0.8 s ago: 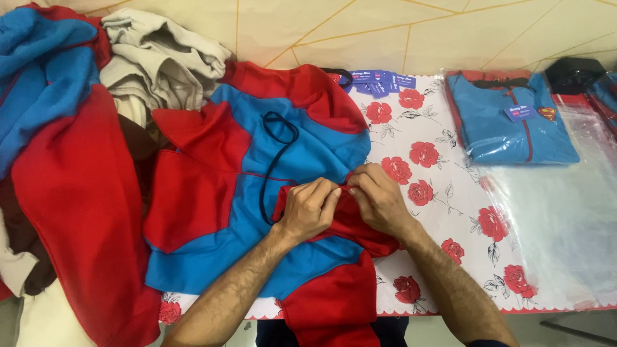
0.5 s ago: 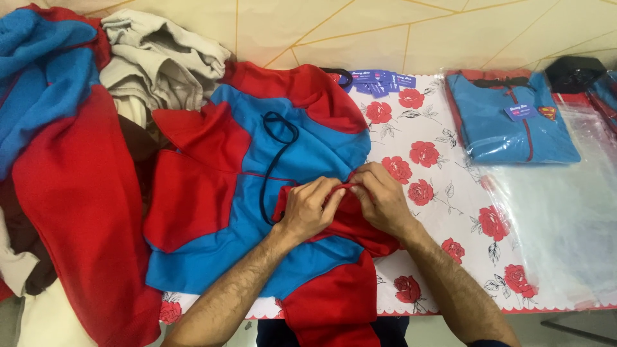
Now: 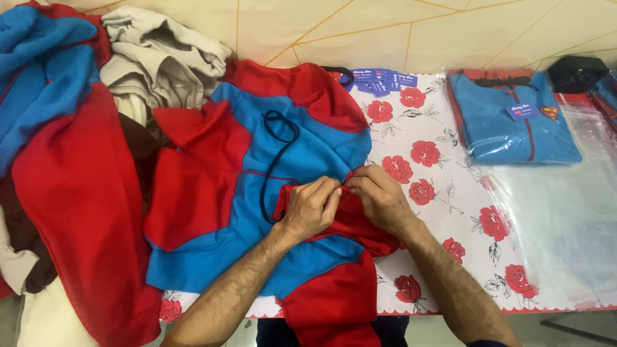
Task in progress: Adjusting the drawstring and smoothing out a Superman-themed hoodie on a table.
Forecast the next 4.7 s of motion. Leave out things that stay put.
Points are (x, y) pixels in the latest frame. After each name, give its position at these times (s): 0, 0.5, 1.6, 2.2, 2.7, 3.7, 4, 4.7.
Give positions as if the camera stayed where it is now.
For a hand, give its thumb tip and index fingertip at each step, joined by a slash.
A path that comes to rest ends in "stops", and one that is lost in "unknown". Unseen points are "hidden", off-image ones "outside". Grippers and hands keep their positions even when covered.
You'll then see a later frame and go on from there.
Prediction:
black drawstring: (279, 153) (277, 153) (280, 153) (280, 155) (276, 156) (281, 159) (285, 157) (293, 157)
left hand: (340, 189)/(340, 192) (340, 189)/(343, 191) (344, 189)/(343, 187) (340, 191)/(338, 193) (338, 192)/(337, 198) (333, 224)/(319, 230) (327, 234)/(316, 247) (314, 239)/(310, 245)
right hand: (349, 184)/(347, 185) (347, 187)/(348, 184) (352, 183)/(350, 176) (361, 177)/(358, 170) (350, 185)/(344, 180) (368, 169)/(365, 176) (372, 166)/(367, 168) (383, 154)/(378, 154)

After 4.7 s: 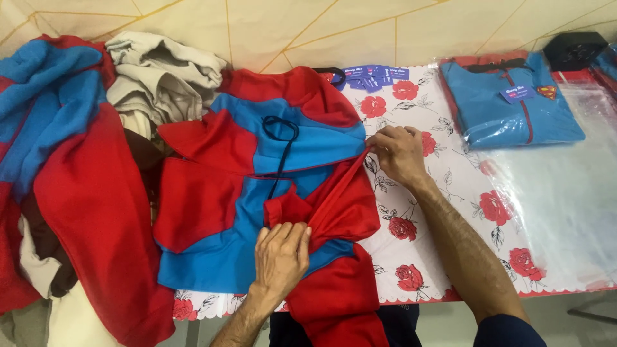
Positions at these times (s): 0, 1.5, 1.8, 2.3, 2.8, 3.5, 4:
black drawstring: (284, 154) (285, 151) (285, 151) (287, 150) (282, 148) (262, 148) (280, 141)
left hand: (307, 228)/(304, 235) (332, 204)/(322, 211) (331, 207)/(319, 212) (319, 215)/(307, 226) (316, 205)/(311, 212) (321, 214)/(300, 220) (305, 189)/(305, 167)
right hand: (373, 146)/(368, 145) (371, 170)/(377, 183) (377, 165)/(384, 176) (396, 147)/(396, 153) (393, 151)/(388, 132) (448, 181)/(445, 186) (505, 178)/(495, 192)

